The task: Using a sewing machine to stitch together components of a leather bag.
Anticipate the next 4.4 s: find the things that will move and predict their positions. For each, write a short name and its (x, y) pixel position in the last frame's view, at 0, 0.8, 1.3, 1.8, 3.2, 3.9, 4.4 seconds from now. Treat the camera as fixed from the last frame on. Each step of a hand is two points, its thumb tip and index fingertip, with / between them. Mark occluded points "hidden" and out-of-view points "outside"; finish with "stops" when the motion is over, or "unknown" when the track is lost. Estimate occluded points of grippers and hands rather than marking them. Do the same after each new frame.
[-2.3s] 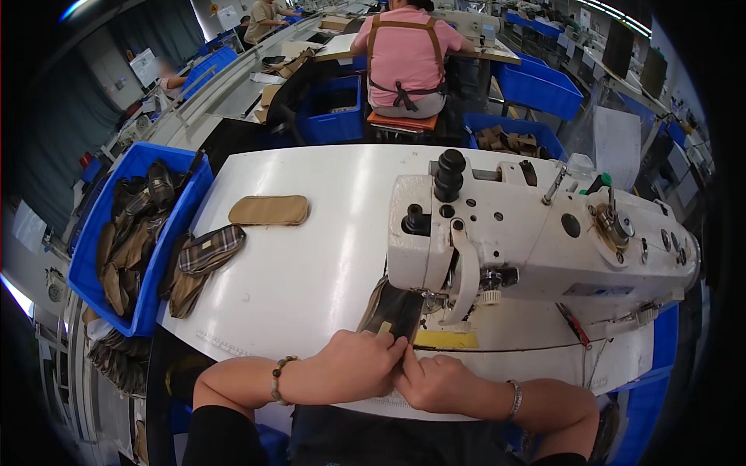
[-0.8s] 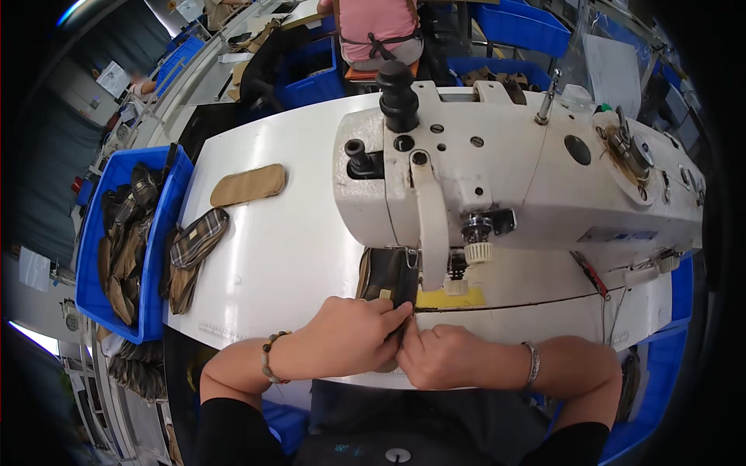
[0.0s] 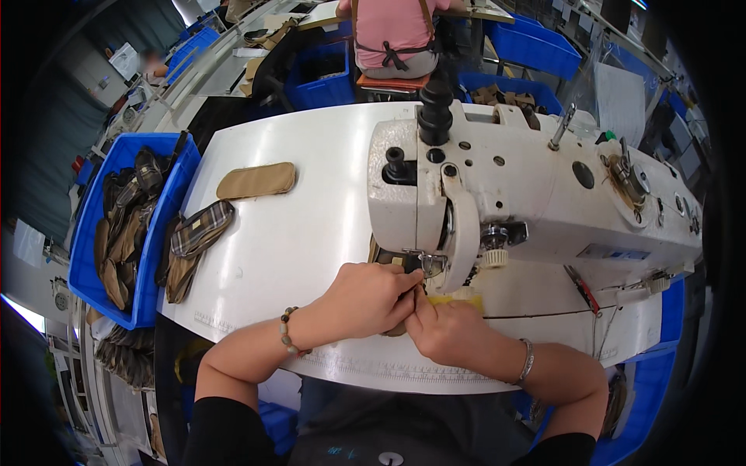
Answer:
brown plaid pouch with dark lining: (390, 266) (399, 260) (403, 250) (401, 255) (390, 278) (391, 275) (395, 271)
left hand: (411, 297)/(416, 275) (373, 306)/(376, 286) (404, 298)/(414, 283) (407, 299)/(414, 287) (387, 319)/(403, 298) (396, 321)/(413, 302) (398, 317)/(408, 301)
right hand: (417, 321)/(421, 311) (417, 306)/(416, 295) (436, 287)/(440, 281) (435, 293)/(446, 296) (421, 336)/(417, 320) (426, 343)/(425, 335) (430, 337)/(423, 322)

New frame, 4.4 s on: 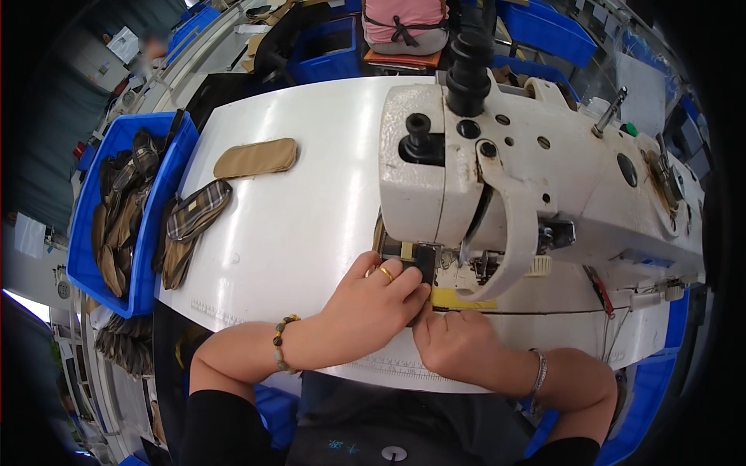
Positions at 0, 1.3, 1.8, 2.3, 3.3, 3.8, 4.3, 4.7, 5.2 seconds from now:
brown plaid pouch with dark lining: (404, 256) (406, 225) (404, 225) (407, 226) (394, 238) (404, 254) (409, 251) (397, 199) (399, 196)
left hand: (406, 307)/(418, 290) (411, 267)/(420, 260) (409, 261)/(391, 222) (427, 275)/(414, 243) (415, 298)/(428, 270) (413, 294)/(424, 273) (416, 287)/(423, 273) (421, 260)/(425, 252) (423, 262)/(428, 252)
right hand: (439, 329)/(433, 313) (444, 269)/(443, 254) (446, 270)/(449, 267) (446, 276)/(450, 274) (444, 289)/(442, 285) (440, 318)/(432, 297) (436, 307)/(433, 290) (444, 286)/(434, 267) (442, 285)/(439, 272)

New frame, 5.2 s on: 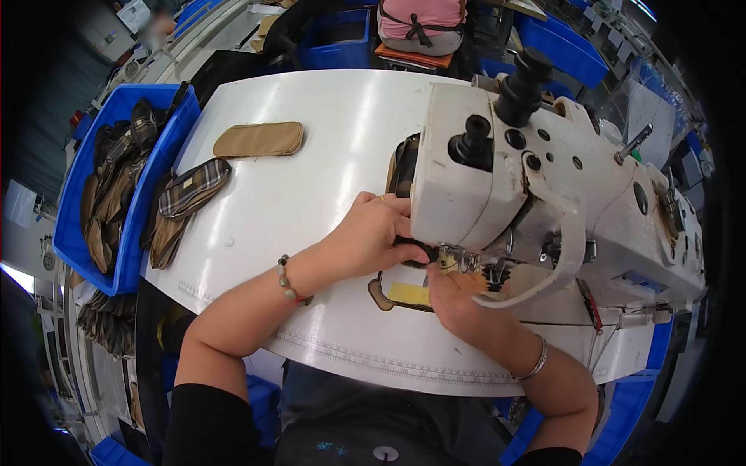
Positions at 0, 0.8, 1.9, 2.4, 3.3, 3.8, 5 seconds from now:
brown plaid pouch with dark lining: (403, 192) (407, 192) hidden (355, 207) (351, 240) (347, 241) (355, 248)
left hand: (422, 261)/(428, 251) (422, 264)/(429, 252) (414, 251)/(428, 226) (411, 251)/(426, 221) (414, 249)/(417, 228) (412, 248)/(418, 225) (396, 276)/(414, 260)
right hand: (438, 285)/(437, 272) (445, 279)/(433, 259) (430, 290)/(424, 274) (428, 291)/(419, 269) (430, 301)/(423, 288) (433, 297)/(423, 278) (430, 286)/(431, 279)

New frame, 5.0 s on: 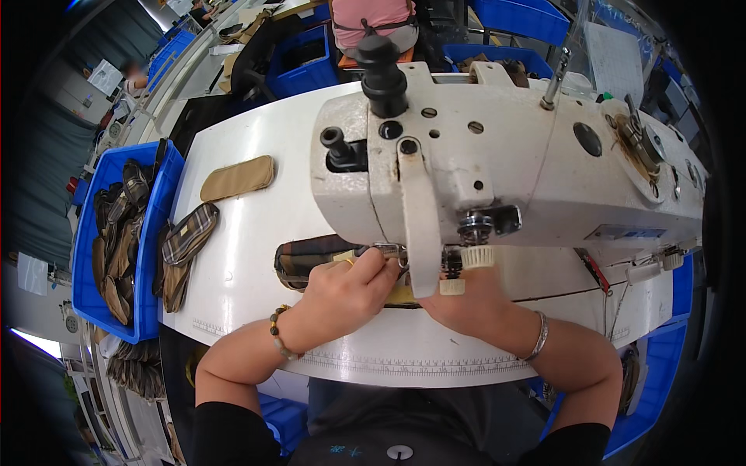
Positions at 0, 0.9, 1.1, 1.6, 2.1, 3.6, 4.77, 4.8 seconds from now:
brown plaid pouch with dark lining: (336, 261) (335, 278) (334, 276) (343, 274) (341, 273) (349, 281) (370, 315) (370, 315)
right hand: (417, 283)/(418, 275) (417, 290)/(412, 285) (418, 291)/(409, 285) (427, 291)/(424, 291) (425, 302)/(416, 292) (422, 296)/(416, 290) (416, 300)/(408, 291) (417, 303)/(409, 293)

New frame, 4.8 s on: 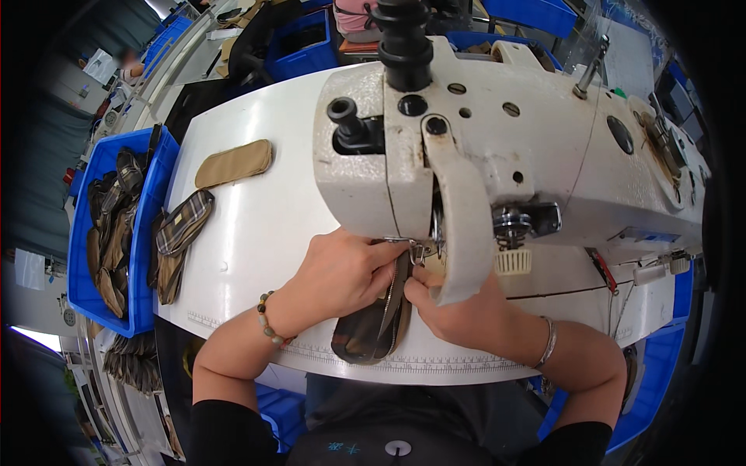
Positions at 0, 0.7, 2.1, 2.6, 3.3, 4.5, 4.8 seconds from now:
brown plaid pouch with dark lining: (373, 309) (383, 309) (385, 287) (393, 277) (388, 262) (384, 280) (386, 272)
left hand: (389, 267)/(405, 243) (394, 271)/(402, 251) (383, 301)/(390, 291) (386, 304)/(408, 287) (386, 304)/(403, 291) (393, 322)/(415, 303) (396, 311)/(416, 291)
right hand: (423, 296)/(414, 286) (428, 297)/(420, 287) (409, 341)/(410, 335) (411, 335)/(407, 330) (421, 330)/(426, 327) (419, 346)/(426, 332) (420, 336)/(424, 320)

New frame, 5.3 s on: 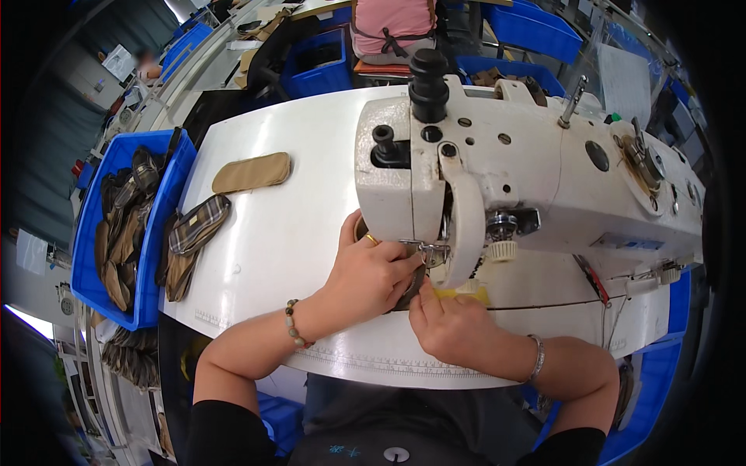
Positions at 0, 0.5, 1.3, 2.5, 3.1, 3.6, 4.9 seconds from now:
brown plaid pouch with dark lining: (396, 262) (399, 259) (386, 250) (394, 255) (365, 217) (357, 221) (354, 225)
left hand: (404, 280)/(415, 267) (405, 290)/(417, 282) (394, 287)/(405, 271) (397, 290)/(409, 282) (399, 281)/(413, 269) (401, 278)/(413, 262) (393, 282)/(414, 257)
right hand: (430, 316)/(427, 298) (427, 331)/(425, 313) (431, 307)/(421, 284) (427, 322)/(420, 304) (425, 306)/(416, 286) (426, 303)/(415, 282) (439, 291)/(441, 286)

